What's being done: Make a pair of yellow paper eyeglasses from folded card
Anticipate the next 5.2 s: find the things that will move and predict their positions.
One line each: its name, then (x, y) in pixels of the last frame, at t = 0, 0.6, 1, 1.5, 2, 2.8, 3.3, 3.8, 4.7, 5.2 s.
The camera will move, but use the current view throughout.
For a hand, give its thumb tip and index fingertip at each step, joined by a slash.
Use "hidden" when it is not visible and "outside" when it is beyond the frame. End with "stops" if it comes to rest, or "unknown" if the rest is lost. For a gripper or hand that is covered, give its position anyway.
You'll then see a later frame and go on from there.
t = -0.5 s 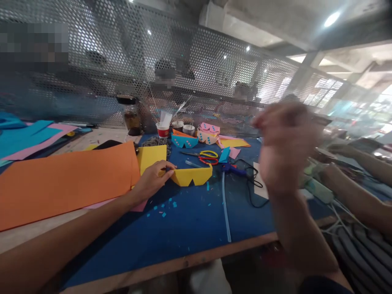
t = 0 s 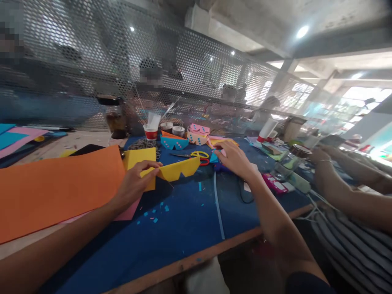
yellow paper eyeglasses: (180, 169) (176, 164) (177, 163) (182, 169) (183, 175) (182, 175) (181, 177) (180, 178) (177, 179) (177, 179)
blue hot glue gun: (220, 167) (224, 165) (241, 145) (205, 146) (208, 152) (207, 153) (205, 154) (205, 156) (203, 158) (201, 159)
left hand: (161, 168)/(160, 169) (157, 165)/(155, 166) (158, 165)/(157, 166) (163, 168)/(162, 170) (166, 171)/(164, 173) (168, 172)/(160, 174) (169, 173)/(164, 178) (170, 174)/(166, 179) (172, 177)/(166, 178) (173, 176)/(166, 178)
right hand: (216, 153)/(212, 149) (230, 169)/(226, 162) (231, 153)/(229, 152) (197, 153)/(195, 152) (198, 159)/(196, 160) (194, 163)/(196, 161) (192, 164)/(195, 162) (192, 166)/(193, 164) (190, 168)/(191, 165) (188, 169)/(191, 166)

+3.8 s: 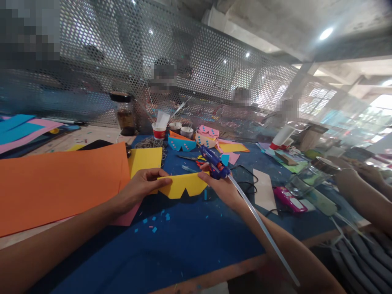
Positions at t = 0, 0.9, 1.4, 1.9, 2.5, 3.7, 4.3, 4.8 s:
yellow paper eyeglasses: (184, 185) (182, 185) (181, 186) (180, 190) (178, 193) (166, 176) stops
blue hot glue gun: (214, 163) (212, 166) (209, 167) (206, 175) (201, 180) (191, 185) stops
left hand: (174, 179)/(169, 184) (176, 182)/(170, 182) (177, 181)/(170, 182) (178, 187)/(172, 184) (179, 186)/(173, 184) (164, 171)/(161, 173) stops
right hand: (198, 172)/(200, 169) (196, 175)/(198, 170) (194, 176)/(197, 172) (191, 180)/(194, 175) (188, 183)/(191, 177) (185, 191)/(193, 190) (184, 194)/(196, 195) (186, 192)/(197, 194)

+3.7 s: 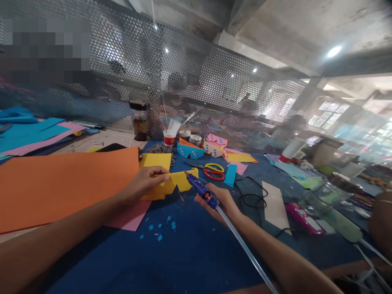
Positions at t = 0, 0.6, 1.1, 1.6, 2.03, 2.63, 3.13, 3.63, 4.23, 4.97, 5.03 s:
yellow paper eyeglasses: (176, 181) (176, 181) (177, 181) (177, 181) (177, 181) (177, 172) (178, 186) (178, 190) stops
blue hot glue gun: (203, 192) (200, 193) (200, 192) (200, 193) (200, 193) (241, 172) (237, 183) stops
light blue pen: (202, 180) (202, 180) (202, 180) (202, 180) (202, 180) (202, 180) (202, 180) (202, 180) (202, 167) (186, 264) (185, 262)
left hand: (174, 177)/(169, 179) (173, 176)/(169, 178) (174, 176)/(170, 179) (175, 177)/(170, 179) (174, 177)/(169, 179) (170, 171)/(165, 174) (175, 181)/(171, 183) (177, 184)/(174, 186) (172, 171)/(175, 169) (165, 253)/(164, 252) (166, 252)/(165, 252)
right hand: (193, 198)/(200, 198) (192, 202)/(204, 204) (194, 200)/(205, 203) (195, 200)/(205, 203) (194, 200)/(205, 204) (242, 181)/(243, 171) (242, 192)/(240, 182) (209, 179)/(208, 177) (209, 179)/(208, 179) (183, 248)/(187, 267) (180, 249)/(185, 267)

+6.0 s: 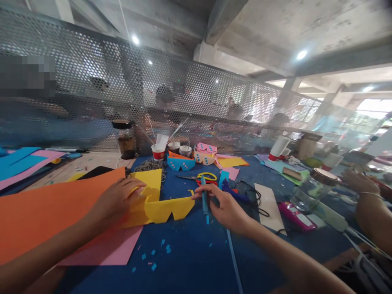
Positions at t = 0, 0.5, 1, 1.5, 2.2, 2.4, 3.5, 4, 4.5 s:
yellow paper eyeglasses: (170, 209) (175, 206) (188, 196) stops
light blue pen: (205, 198) (198, 195) (208, 188) (208, 190) (206, 195) (208, 197) stops
left hand: (145, 190)/(147, 190) (163, 201)/(160, 203) (176, 191)/(174, 194) (175, 191)/(173, 195) stops
right hand: (203, 200)/(194, 193) (201, 201)/(190, 193) (209, 194)/(202, 188) (207, 194)/(202, 189) (201, 199)/(196, 192) (201, 200)/(197, 195) (200, 201)/(197, 197) stops

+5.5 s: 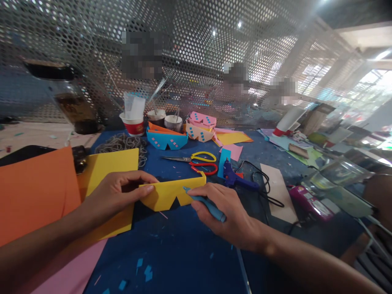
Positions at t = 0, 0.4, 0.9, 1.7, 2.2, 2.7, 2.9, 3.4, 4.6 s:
yellow paper eyeglasses: (176, 193) (176, 193) (175, 193) (176, 193) (176, 193) (181, 188) (181, 188) (186, 186) (185, 187)
light blue pen: (206, 203) (206, 204) (205, 204) (206, 204) (209, 207) (195, 215) (191, 217) (189, 216) (185, 215)
left hand: (156, 186)/(157, 187) (156, 186)/(156, 187) (156, 186)/(157, 188) (156, 186)/(157, 188) (156, 186)/(156, 187) (159, 188)/(163, 186) stops
right hand: (192, 204)/(188, 199) (193, 205)/(188, 199) (192, 205)/(188, 199) (192, 205)/(189, 199) (195, 209)/(190, 202) (181, 224)/(176, 208) (178, 226)/(174, 209) (176, 224)/(172, 209) (172, 227)/(170, 207)

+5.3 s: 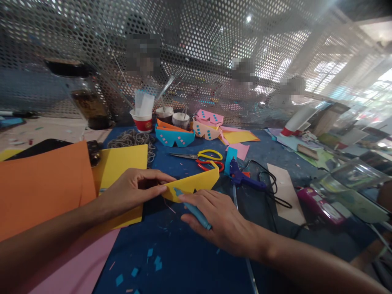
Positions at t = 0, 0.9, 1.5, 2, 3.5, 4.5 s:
light blue pen: (194, 210) (193, 209) (193, 209) (210, 196) hidden (189, 231)
small pen cap: (102, 192) (102, 192) (102, 192) (102, 192) hidden (137, 244)
left hand: (169, 187)/(174, 183) (169, 187)/(175, 181) (169, 187)/(176, 181) (169, 186)/(174, 182) (121, 192)/(123, 189) (140, 237)/(146, 204)
right hand: (181, 220)/(179, 200) (182, 219)/(180, 200) (182, 219)/(180, 200) (204, 205)/(195, 195) (215, 169)/(209, 154) (190, 240)/(178, 218)

